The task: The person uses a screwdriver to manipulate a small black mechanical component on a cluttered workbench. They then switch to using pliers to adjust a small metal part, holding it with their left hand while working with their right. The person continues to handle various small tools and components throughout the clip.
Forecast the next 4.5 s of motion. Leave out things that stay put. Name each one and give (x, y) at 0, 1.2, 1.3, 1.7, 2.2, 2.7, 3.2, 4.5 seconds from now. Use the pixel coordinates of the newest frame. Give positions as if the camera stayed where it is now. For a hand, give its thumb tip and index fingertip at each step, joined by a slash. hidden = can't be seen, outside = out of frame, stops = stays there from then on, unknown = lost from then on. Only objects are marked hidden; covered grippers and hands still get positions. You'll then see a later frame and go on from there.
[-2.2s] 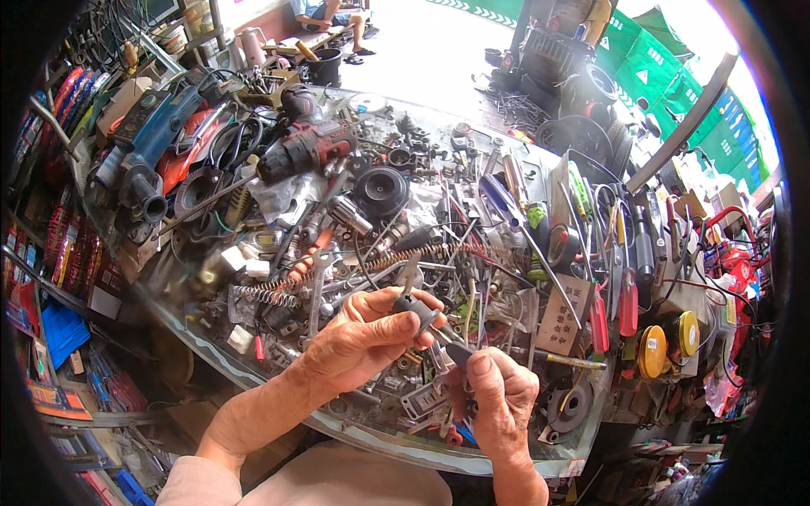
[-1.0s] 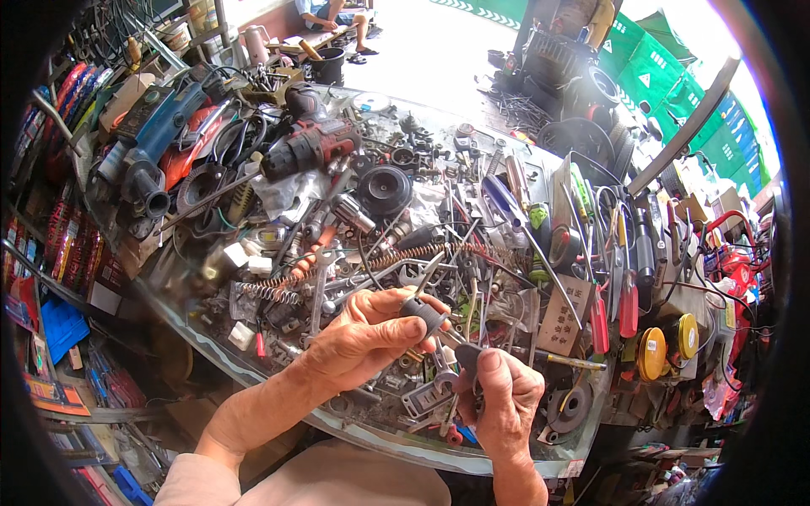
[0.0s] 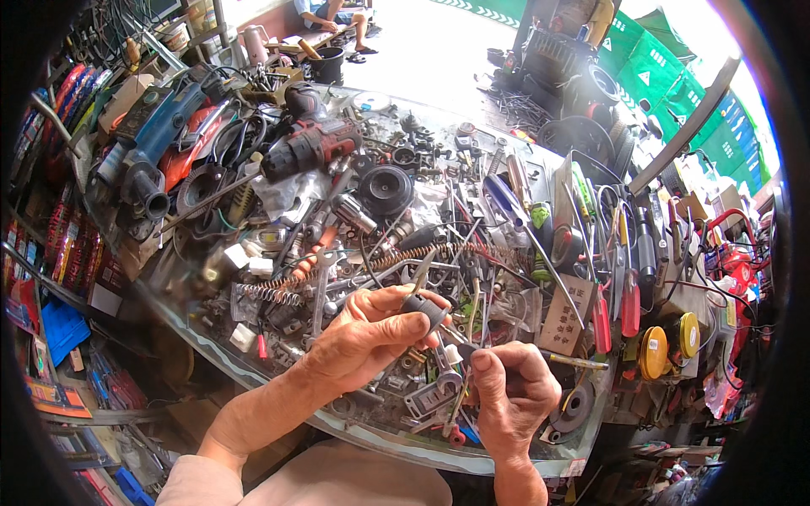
key with black plastic head: (464, 348) (473, 365) (466, 357) (483, 353) (480, 350) (478, 348) (475, 348) (474, 354)
left hand: (414, 315)/(437, 298) (393, 286)/(426, 292) (394, 287)/(427, 293) (398, 290)/(431, 285) (408, 304)/(439, 295) (413, 313)/(443, 299) (422, 322)/(441, 303) (424, 327)/(444, 311)
right hand: (476, 357)/(483, 364) (485, 377)/(487, 355) (464, 367)/(473, 350) (499, 363)/(500, 357) (493, 365)/(496, 356) (497, 356)/(497, 355) (486, 359)/(487, 358) (488, 360)/(474, 380)

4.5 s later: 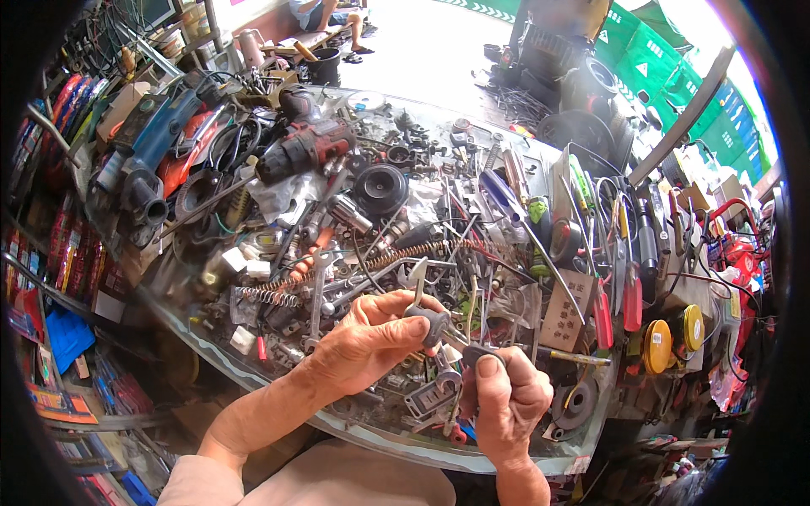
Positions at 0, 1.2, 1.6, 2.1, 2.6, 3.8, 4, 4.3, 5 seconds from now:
black lock cylinder with metal latch: (425, 321) (402, 288) (416, 304) (418, 311) (421, 317) (420, 314) (421, 314) (420, 309) (422, 316)
key with black plastic head: (472, 352) (516, 347) (482, 352) (463, 357) (460, 357) (468, 352) (456, 353) (454, 353) (457, 360)
left hand: (420, 325)/(441, 309) (376, 266)/(424, 288) (392, 291)/(437, 295) (402, 308)/(441, 303) (408, 327)/(440, 314) (409, 325)/(443, 302) (402, 306)/(441, 291) (402, 304)/(436, 298) (406, 311)/(433, 308)
right hand: (485, 358)/(473, 378) (543, 347)/(512, 372) (500, 358)/(481, 377) (463, 366)/(467, 366) (460, 367)/(463, 367) (469, 359)/(468, 362) (452, 366)/(468, 344) (455, 365)/(467, 350) (447, 370)/(459, 368)

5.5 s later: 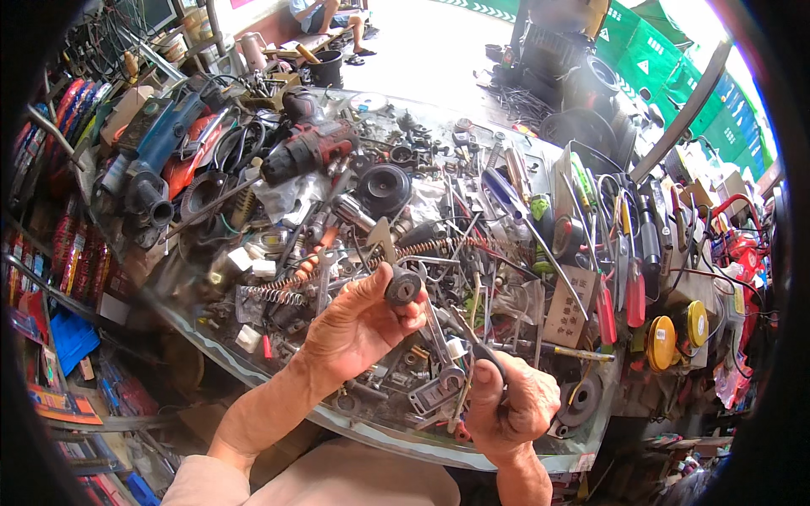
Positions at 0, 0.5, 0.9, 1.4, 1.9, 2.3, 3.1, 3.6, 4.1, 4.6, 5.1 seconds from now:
black lock cylinder with metal latch: (402, 285) (411, 299) (419, 304) (414, 296) (423, 302) (421, 305) (420, 308) (420, 308) (401, 279) (420, 304) (423, 310)
key with black plastic head: (480, 350) (456, 362) (452, 353) (449, 338) (452, 348) (452, 348) (456, 347) (457, 347) (471, 355) (456, 354) (453, 357)
left hand: (373, 265)/(411, 289) (384, 279)/(415, 299) (405, 307)/(430, 296) (423, 318)/(431, 289) (410, 306)/(435, 296) (408, 310)/(435, 299) (408, 312)/(435, 297) (408, 314)/(436, 299) (375, 268)/(416, 278) (400, 293)/(432, 300) (408, 312)/(438, 306)
right hand: (476, 361)/(483, 355) (448, 376)/(461, 362) (444, 366)/(457, 352) (447, 355)/(447, 345) (447, 362)/(461, 349) (448, 363)/(457, 359) (454, 360)/(458, 358) (454, 361)/(458, 363) (465, 366)/(475, 366) (451, 369)/(461, 364) (449, 367)/(458, 366)

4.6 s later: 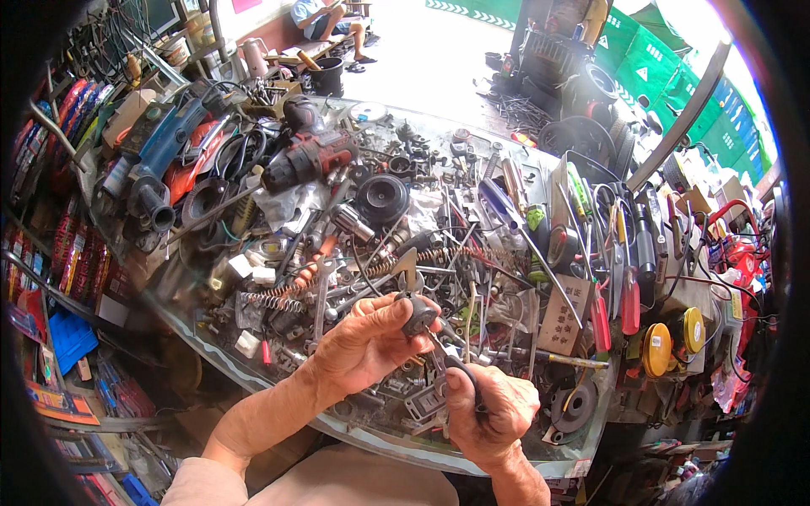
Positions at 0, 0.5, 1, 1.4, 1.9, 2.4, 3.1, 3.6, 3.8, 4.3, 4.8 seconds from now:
black lock cylinder with metal latch: (416, 312) (419, 319) (417, 319) (418, 318) (420, 319) (421, 320) (393, 289) (422, 318) stops
key with black plastic head: (452, 362) (449, 364) (450, 358) (447, 360) (450, 357) (452, 356) (470, 364) (458, 361) stops
left hand: (397, 301)/(429, 309) (404, 320)/(435, 314) (409, 324)/(434, 310) (406, 322)/(432, 311) (410, 321)/(435, 313) (413, 322)/(436, 311) (369, 267)/(408, 289) (400, 295)/(442, 306) (409, 304)/(441, 312) (415, 311)/(439, 314) (414, 315)/(440, 315)
right hand: (446, 376)/(456, 371) (444, 374)/(453, 373) (455, 369)/(448, 383) (444, 371)/(450, 371) (448, 370)/(452, 372) (455, 364)/(454, 376) (465, 373)/(469, 377) (454, 372)/(460, 373) stops

